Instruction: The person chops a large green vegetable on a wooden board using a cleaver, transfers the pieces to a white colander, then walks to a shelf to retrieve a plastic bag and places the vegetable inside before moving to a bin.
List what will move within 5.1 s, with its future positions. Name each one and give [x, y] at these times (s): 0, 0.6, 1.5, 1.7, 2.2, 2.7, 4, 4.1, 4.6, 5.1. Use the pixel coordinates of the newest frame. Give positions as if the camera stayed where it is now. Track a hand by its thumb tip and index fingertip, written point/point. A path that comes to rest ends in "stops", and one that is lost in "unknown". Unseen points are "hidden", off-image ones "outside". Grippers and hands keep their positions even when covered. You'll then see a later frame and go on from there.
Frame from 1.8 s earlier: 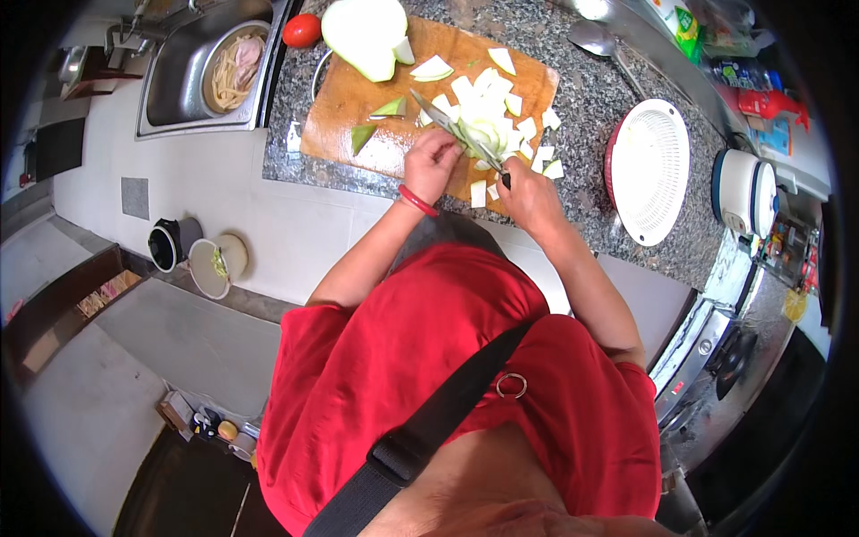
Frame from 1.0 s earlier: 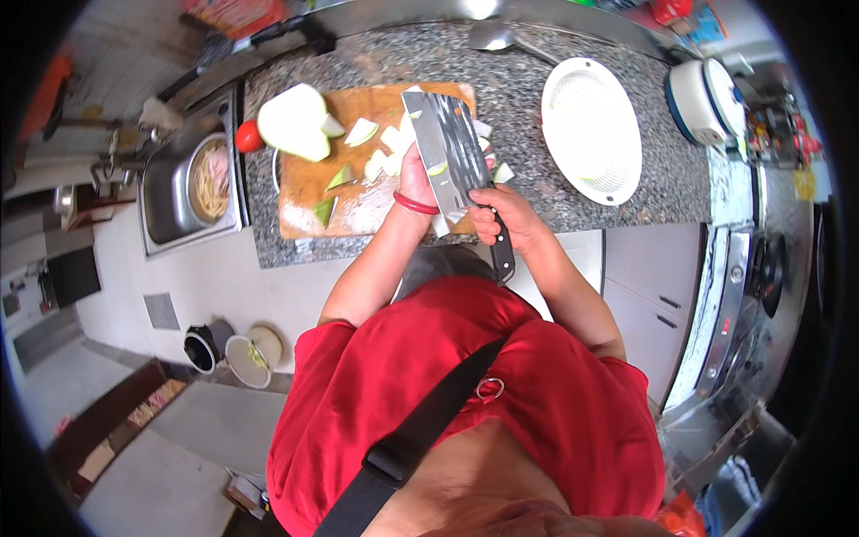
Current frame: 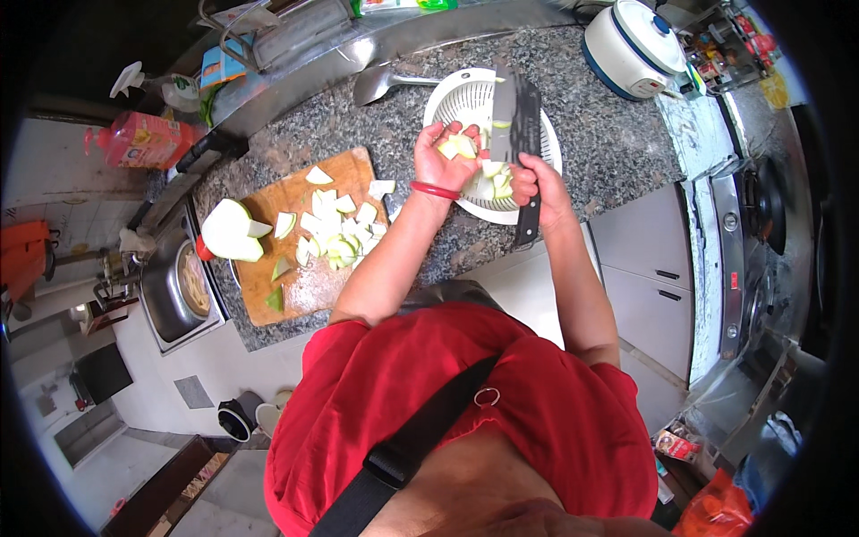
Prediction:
cleaver with black handle: [518, 132] [536, 137] [424, 234] [412, 234] [388, 221] [371, 235] [525, 144] [523, 138] [548, 110] [544, 109]
bunch of chopped gourd slices: [460, 145] [459, 162] [459, 162] [459, 162] [459, 162] [459, 162] [459, 162] [459, 162] [466, 154] [469, 150]
bunch of chopped gourd slices: [337, 230] [337, 230] [356, 223] [356, 218] [358, 209] [341, 194] [504, 133] [507, 136] hidden hidden
left hand: [437, 125]/[455, 123] [425, 178]/[420, 162] [343, 242]/[317, 227] [356, 241]/[318, 225] [365, 228]/[324, 214] [356, 210]/[330, 200] [515, 133]/[506, 124] [521, 140]/[513, 132] [505, 164]/[507, 139] [492, 171]/[486, 146]
right hand: [521, 156]/[511, 167] [534, 184]/[540, 192] [440, 269]/[449, 275] [427, 265]/[435, 270] [402, 250]/[411, 253] [377, 254]/[384, 255] [535, 187]/[541, 192] [534, 184]/[540, 188] [551, 152]/[560, 160] [544, 150]/[553, 161]

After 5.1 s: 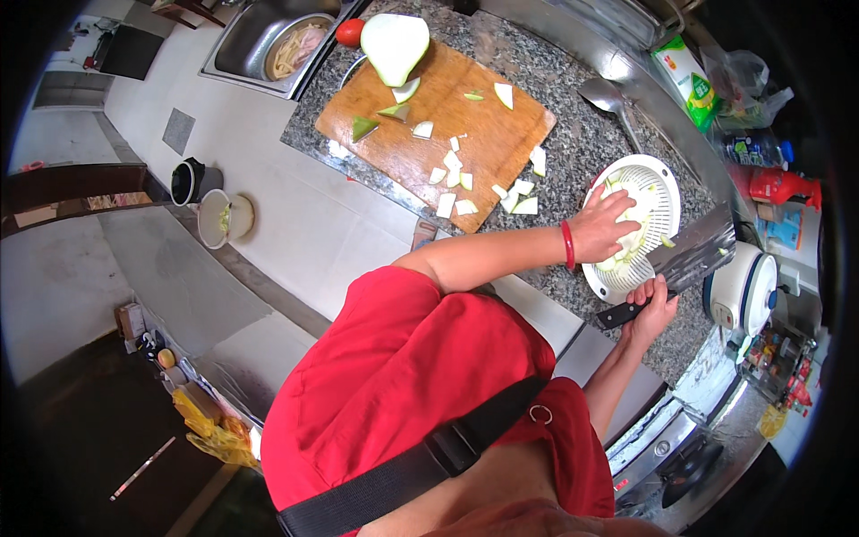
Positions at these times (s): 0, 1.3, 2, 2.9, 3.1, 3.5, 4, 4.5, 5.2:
cleaver with black handle: [689, 255] [481, 182] [468, 177] [464, 178] [465, 174] [462, 174] stops
green gourd wedge: [395, 111] [400, 111] [438, 161] [451, 171] stops
left hand: [616, 242]/[633, 224] [394, 119]/[398, 108] [435, 181]/[434, 171] [440, 183]/[449, 166] stops
right hand: [660, 274]/[657, 285] [506, 232]/[515, 228] [486, 216]/[496, 213] [487, 226]/[497, 216] [485, 217]/[495, 208] stops

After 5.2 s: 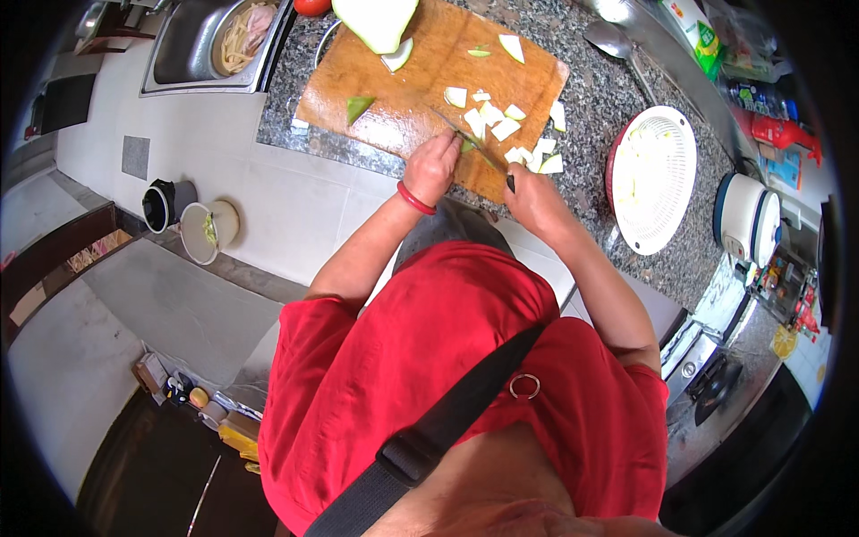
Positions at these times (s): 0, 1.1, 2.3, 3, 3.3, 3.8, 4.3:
cleaver with black handle: [475, 145] [474, 137] [467, 131] [461, 134] [459, 136] [465, 137] [477, 139]
left hand: [454, 153]/[459, 139] [459, 147]/[461, 139] [455, 153]/[459, 144] [454, 155]/[455, 151] [451, 160]/[455, 149] [433, 151]/[435, 142] [363, 112]/[358, 106]
right hand: [510, 186]/[515, 176] [511, 178]/[516, 171] [499, 169]/[506, 164] [495, 174]/[502, 168] [495, 176]/[502, 169] [497, 174]/[500, 164] [511, 178]/[515, 172]

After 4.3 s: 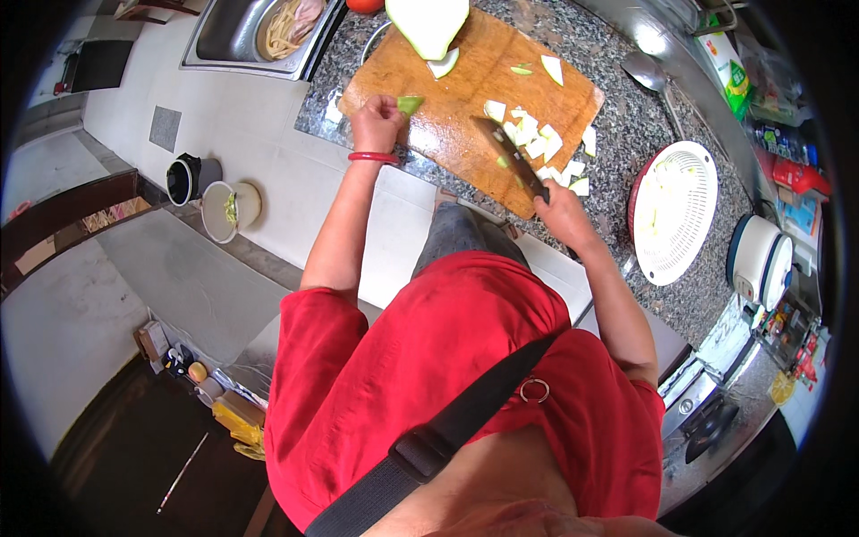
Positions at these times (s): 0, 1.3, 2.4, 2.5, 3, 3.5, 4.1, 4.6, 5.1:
cleaver with black handle: [510, 154] [558, 130] [508, 149] [498, 141] [502, 145] [504, 149] [498, 147] stops
green gourd wedge: [408, 105] [506, 121] [479, 135] [480, 133] [481, 134] [482, 137] [480, 137] [479, 141] [479, 146]
left hand: [403, 114]/[398, 108] [510, 127]/[504, 119] [487, 154]/[490, 147] [488, 154]/[491, 147] [486, 154]/[490, 146] [484, 154]/[486, 149] [483, 154]/[486, 150] [480, 158]/[482, 152] [476, 159]/[480, 155]
right hand: [539, 196]/[543, 191] [556, 184]/[554, 183] [542, 189]/[547, 179] [535, 183]/[540, 171] [536, 188]/[542, 179] [537, 193]/[543, 183] [531, 195]/[539, 188] [529, 200]/[535, 188] [530, 201]/[535, 197]

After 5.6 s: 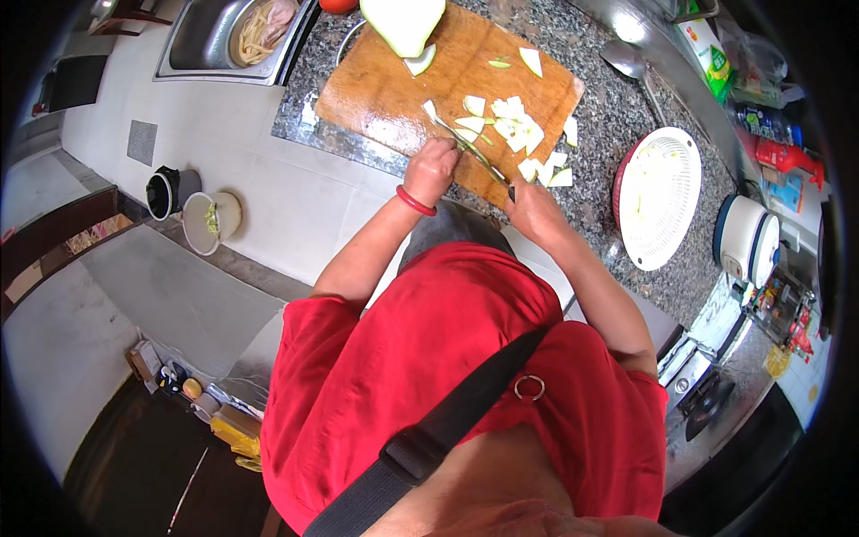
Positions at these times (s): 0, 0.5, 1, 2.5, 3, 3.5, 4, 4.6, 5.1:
cleaver with black handle: [476, 153] [478, 161] [480, 168] [564, 170] [574, 142] [673, 194] [688, 237] [694, 252] [689, 246]
bunch of chopped gourd slices: hidden hidden [514, 126] [564, 161] [561, 131] [669, 182] [677, 196] hidden hidden
left hand: [452, 157]/[459, 153] [450, 158]/[455, 155] [449, 158]/[452, 156] [536, 149]/[542, 138] [603, 205]/[624, 196] [677, 253]/[686, 251] [675, 247]/[680, 245] [680, 221]/[687, 218] [669, 203]/[671, 201]
right hand: [512, 201]/[519, 196] [511, 204]/[517, 199] [509, 208]/[517, 204] [560, 208]/[580, 202] [588, 222]/[608, 216] [661, 260]/[675, 262] [667, 266]/[682, 269] [676, 281]/[692, 285] [674, 280]/[690, 283]

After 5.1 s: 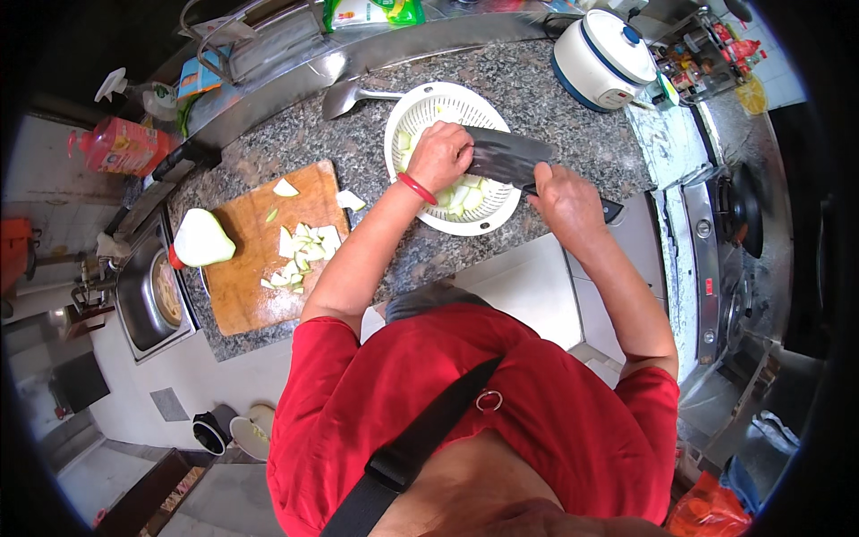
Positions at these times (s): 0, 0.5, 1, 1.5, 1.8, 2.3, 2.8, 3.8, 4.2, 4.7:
cleaver with black handle: [513, 160] [507, 146] [479, 175] [436, 278] [428, 271] [392, 260] [388, 255] [411, 272] [399, 273] [395, 274]
bunch of chopped gourd slices: hidden [366, 238] [366, 238] [366, 238] [366, 238] [363, 233] [359, 232] [388, 244] [377, 248] [370, 251]
left hand: [467, 151]/[467, 147] [506, 181]/[507, 179] [334, 200]/[334, 191] [304, 206]/[304, 195] [352, 235]/[353, 193] [357, 244]/[363, 205] [357, 230]/[359, 203] [364, 203]/[374, 192] [356, 208]/[364, 194] [353, 202]/[353, 192]
right hand: [537, 200]/[549, 185] [536, 189]/[548, 176] [517, 222]/[520, 226] [465, 296]/[465, 307] [449, 297]/[444, 306] [403, 282]/[399, 291] [399, 273]/[399, 282] [428, 293]/[424, 299] [421, 297]/[419, 303] [416, 300]/[414, 306]

